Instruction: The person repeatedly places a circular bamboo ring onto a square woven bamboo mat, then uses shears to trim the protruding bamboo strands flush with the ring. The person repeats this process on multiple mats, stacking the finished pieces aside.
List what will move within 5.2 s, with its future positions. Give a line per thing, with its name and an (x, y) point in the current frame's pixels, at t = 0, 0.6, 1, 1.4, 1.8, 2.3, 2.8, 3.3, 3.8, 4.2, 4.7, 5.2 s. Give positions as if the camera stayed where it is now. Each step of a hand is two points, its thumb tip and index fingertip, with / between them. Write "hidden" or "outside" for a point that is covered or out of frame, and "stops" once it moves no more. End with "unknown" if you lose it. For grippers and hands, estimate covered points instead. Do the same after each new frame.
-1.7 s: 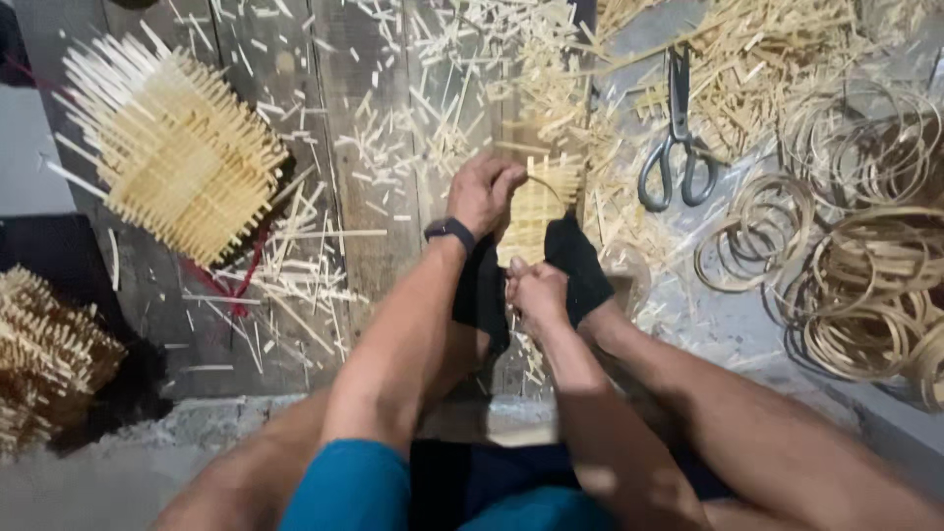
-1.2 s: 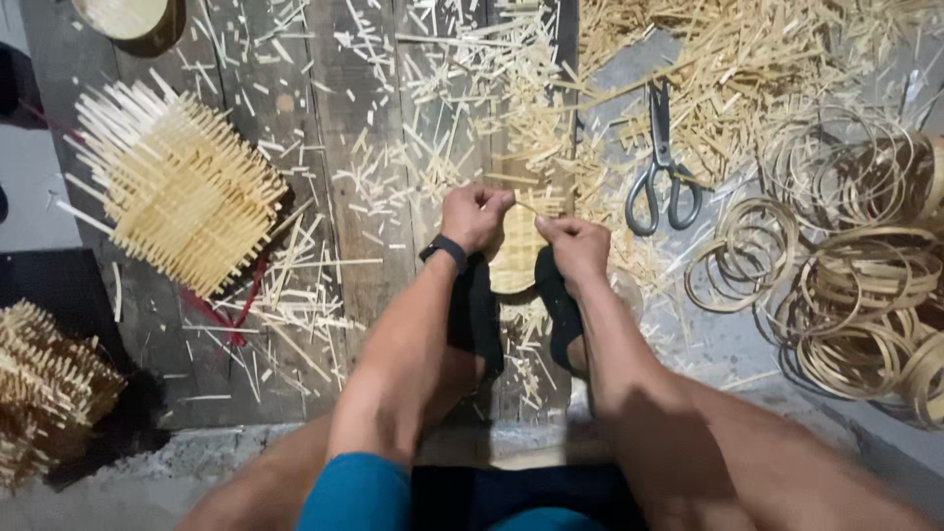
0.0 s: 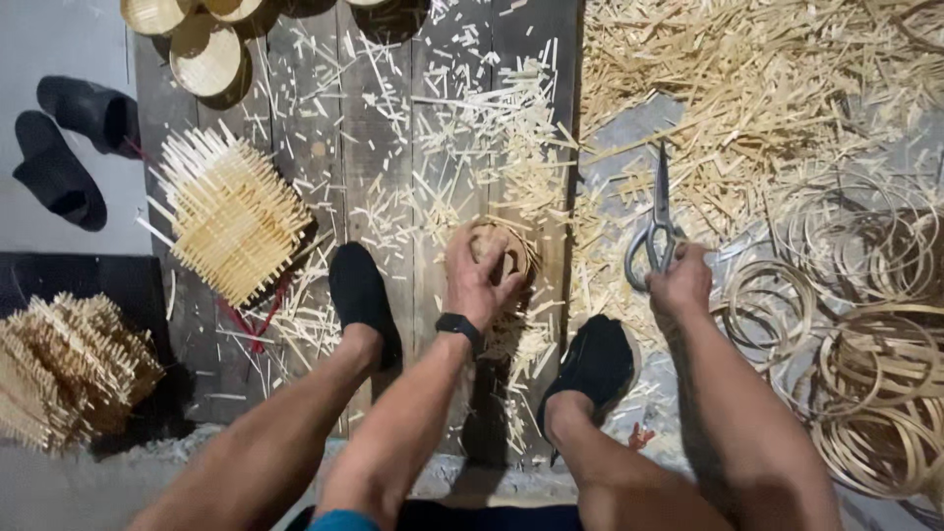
large metal shears: (661, 224) (604, 278) (587, 266) (593, 259) (597, 261) (584, 259) (588, 259) (598, 261) (599, 263) (597, 256) (649, 247) (655, 230)
round wooden mold with block handle: (500, 255) (511, 262) (515, 264) (521, 270) (522, 271) (523, 277) (519, 273) (515, 268) (507, 268) (514, 270) (515, 281) (532, 299)
woven bamboo mat: (509, 226) (519, 229) (512, 231) (517, 232) (518, 235) (518, 243) (516, 240) hidden hidden hidden hidden hidden
bamboo ring: (496, 257) (510, 261) (512, 262) (519, 267) (518, 271) (518, 275) (514, 272) (512, 269) (505, 269) (511, 271) (514, 279) (532, 290)
left hand: (518, 281)/(505, 240) (537, 286)/(512, 247) (534, 284)/(503, 251) (530, 291)/(513, 247) (523, 295)/(520, 249) (510, 293)/(536, 266) (521, 308)/(533, 270) (521, 294)/(504, 246) (531, 298)/(521, 257) (527, 306)/(541, 272) (502, 261)/(492, 237) (522, 260)/(522, 254)
right hand: (650, 280)/(678, 261) (609, 305)/(634, 281) (595, 294)/(622, 273) (610, 287)/(634, 267) (613, 283)/(638, 262) (605, 279)/(632, 262) (615, 284)/(630, 269) (622, 278)/(636, 263) (620, 281)/(635, 270) (611, 280)/(636, 272) (635, 274)/(670, 256) (562, 284)/(563, 285)

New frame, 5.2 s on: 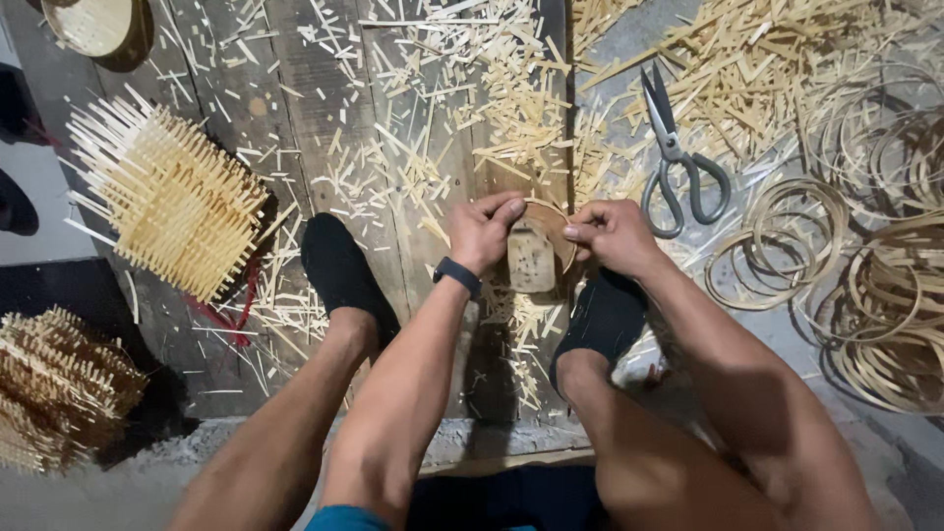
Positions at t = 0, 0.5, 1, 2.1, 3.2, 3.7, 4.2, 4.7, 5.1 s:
round wooden mold with block handle: (533, 248) (527, 221) (531, 248) (546, 256) (485, 240) (485, 240) hidden hidden hidden
woven bamboo mat: hidden hidden (509, 226) outside hidden hidden hidden hidden hidden
bamboo ring: (531, 236) (526, 224) (515, 232) outside hidden hidden hidden hidden hidden
woven bamboo mat: (184, 207) (184, 207) (184, 207) (184, 207) (190, 180) (243, 137) (500, 230) (490, 235) (488, 233)
woven bamboo mat: hidden hidden hidden hidden hidden (221, 176) (274, 183) stops
left hand: (518, 204)/(517, 196) (494, 248)/(502, 249) (503, 247)/(500, 234) (436, 188)/(432, 172) (249, 189)/(234, 162) (315, 197)/(300, 145) (465, 262)/(432, 230) (454, 245)/(445, 242) (491, 278)/(486, 269)
right hand: (564, 228)/(566, 228) (566, 248)/(560, 251) (558, 243)/(554, 237) (574, 256)/(553, 230) (572, 256)/(562, 262) (573, 242)/(557, 252) (533, 236)/(540, 224) (532, 233)/(549, 215) (530, 231)/(546, 215)

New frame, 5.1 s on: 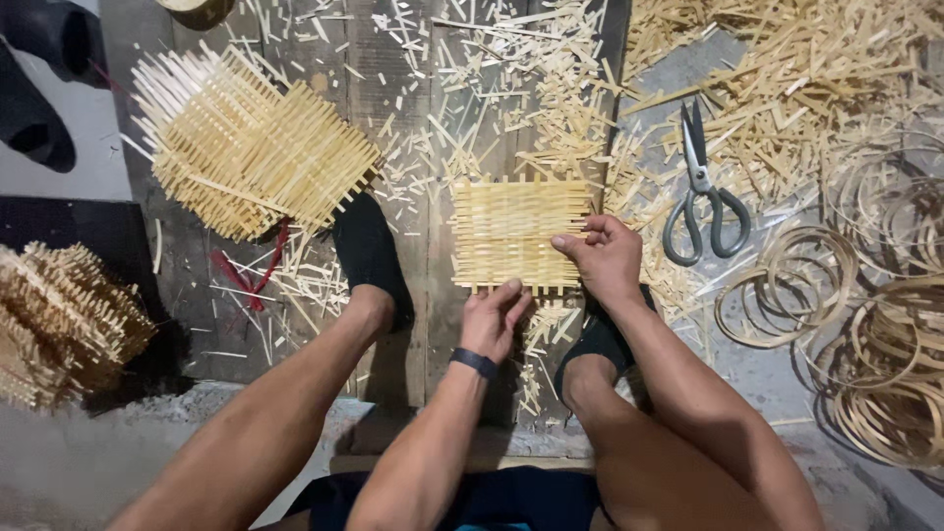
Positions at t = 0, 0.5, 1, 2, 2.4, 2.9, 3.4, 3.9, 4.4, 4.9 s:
woven bamboo mat: (519, 235) (521, 230) (543, 245) stops
bamboo ring: hidden hidden hidden (576, 405) (558, 297) (555, 330) (552, 327) (549, 308) (543, 249) (545, 240)
left hand: (512, 280)/(507, 272) (503, 280)/(502, 281) (635, 305)/(634, 339) (505, 238)/(532, 315) (473, 220)/(512, 243) (525, 238)/(519, 269) (517, 239)/(518, 274) (512, 231)/(510, 259) (494, 239)/(491, 230) (495, 233)/(486, 223)
right hand: (556, 240)/(573, 227) (619, 233)/(640, 217) (762, 333)/(762, 332) (533, 356)/(558, 334) (631, 267)/(598, 249) (623, 261)/(615, 309) (615, 264)/(605, 304) (616, 262)/(601, 278) (591, 243)/(600, 229) (590, 234)/(596, 224)

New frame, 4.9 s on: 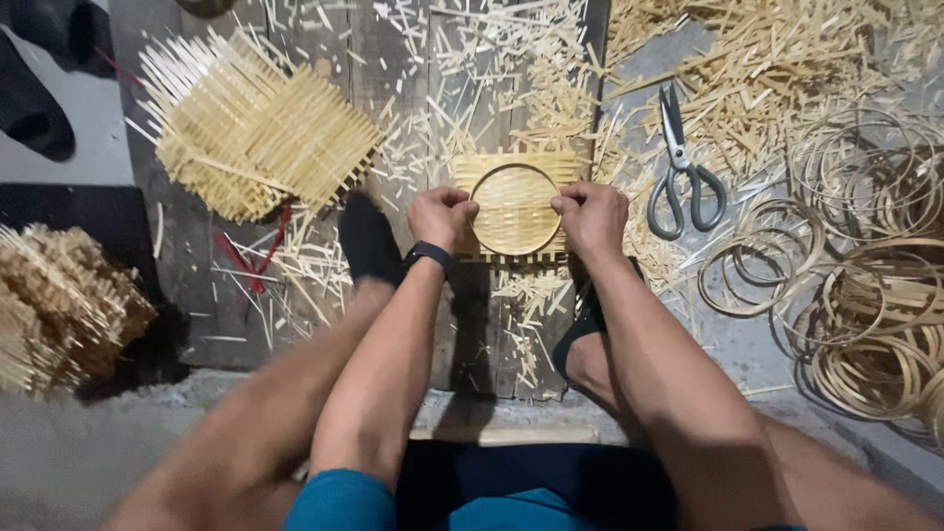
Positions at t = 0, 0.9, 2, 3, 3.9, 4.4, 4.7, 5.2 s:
large metal shears: (680, 161) (680, 161) (680, 161) (680, 161) (646, 162) (616, 216) (582, 204) (601, 201)
round wooden mold with block handle: hidden hidden hidden hidden (500, 198) (514, 196) (519, 201) (525, 199)
woven bamboo mat: (516, 205) (516, 205) (527, 198) (502, 207) (511, 155) (523, 143) (528, 149) (532, 151)
bamboo ring: (516, 209) (515, 213) (526, 207) (504, 209) (499, 195) (515, 191) (520, 193) (524, 195)
left hand: (471, 208)/(462, 199) (473, 201)/(461, 198) (515, 162)/(510, 165) (465, 191)/(465, 204) (511, 239)/(493, 191) (523, 222)/(534, 181) (540, 216)/(511, 168) (521, 219)/(518, 166)
right hand: (556, 199)/(561, 190) (556, 204)/(563, 195) (546, 176)/(549, 184) (491, 160)/(510, 168) (636, 222)/(663, 200) (616, 239)/(629, 224) (598, 232)/(622, 217) (625, 220)/(633, 215)

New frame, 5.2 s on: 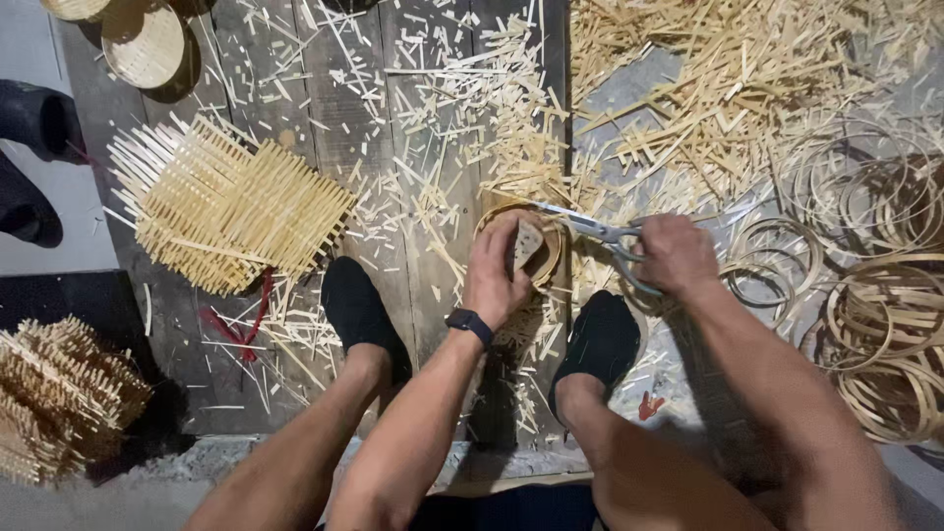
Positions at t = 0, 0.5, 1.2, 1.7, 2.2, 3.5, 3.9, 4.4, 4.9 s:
large metal shears: (609, 235) (603, 235) (595, 231) (598, 233) (589, 232) (588, 232) (660, 208) (659, 188) (659, 188)
round wooden mold with block handle: (524, 243) (514, 245) (518, 244) (521, 249) (523, 251) (521, 253) (514, 257) (529, 284) (527, 264)
bamboo ring: (518, 246) (511, 247) (516, 247) (515, 246) (520, 250) (517, 251) (517, 251) (533, 267) (527, 265)
left hand: (518, 270)/(509, 217) (541, 268)/(522, 224) (537, 276)/(544, 243) (542, 270)/(510, 222) (535, 279)/(524, 226) (523, 292)/(543, 266) (489, 220)/(482, 218) (524, 241)/(524, 231) (494, 274)/(503, 272)
right hand: (637, 254)/(647, 246) (629, 250)/(639, 238) (620, 255)/(636, 241) (628, 258)/(637, 240) (615, 250)/(638, 234) (610, 259)/(633, 233) (654, 244)/(682, 234) (562, 255)/(565, 252) (563, 276)/(562, 283)

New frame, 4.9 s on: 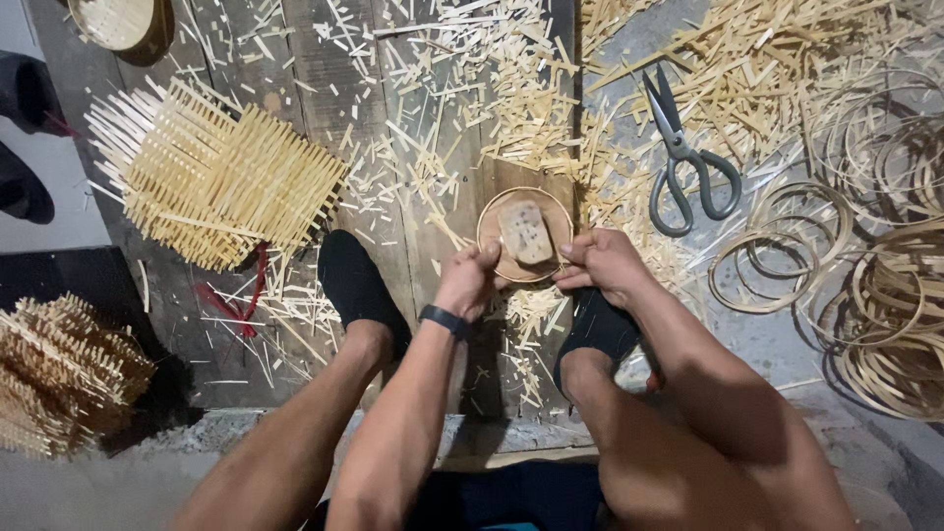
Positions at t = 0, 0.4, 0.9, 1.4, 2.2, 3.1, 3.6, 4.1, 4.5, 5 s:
round wooden mold with block handle: (525, 233) (520, 233) (527, 239) (547, 230) (568, 244) (469, 250) (469, 250) hidden hidden hidden
woven bamboo mat: hidden hidden hidden (535, 198) outside hidden hidden hidden hidden hidden
bamboo ring: (525, 235) (519, 233) (522, 234) (533, 210) outside hidden hidden hidden hidden hidden
woven bamboo mat: (276, 177) (276, 177) (276, 177) (276, 177) (276, 177) (254, 159) (434, 172) (493, 222) stops
left hand: (491, 244)/(500, 242) (493, 248)/(500, 240) (492, 244)/(488, 224) (525, 200)/(525, 187) (362, 0)/outside (314, 206)/(268, 167) (453, 242)/(466, 211) (455, 226)/(401, 199) (461, 230)/(454, 220) (458, 228)/(448, 228)
right hand: (563, 245)/(562, 253) (557, 245)/(560, 248) (574, 238)/(584, 255) (538, 246)/(541, 236) (587, 249)/(574, 240) (565, 256)/(557, 253) (596, 215)/(566, 221) (542, 223)/(557, 205) (542, 220)/(556, 208) (544, 215)/(558, 200)

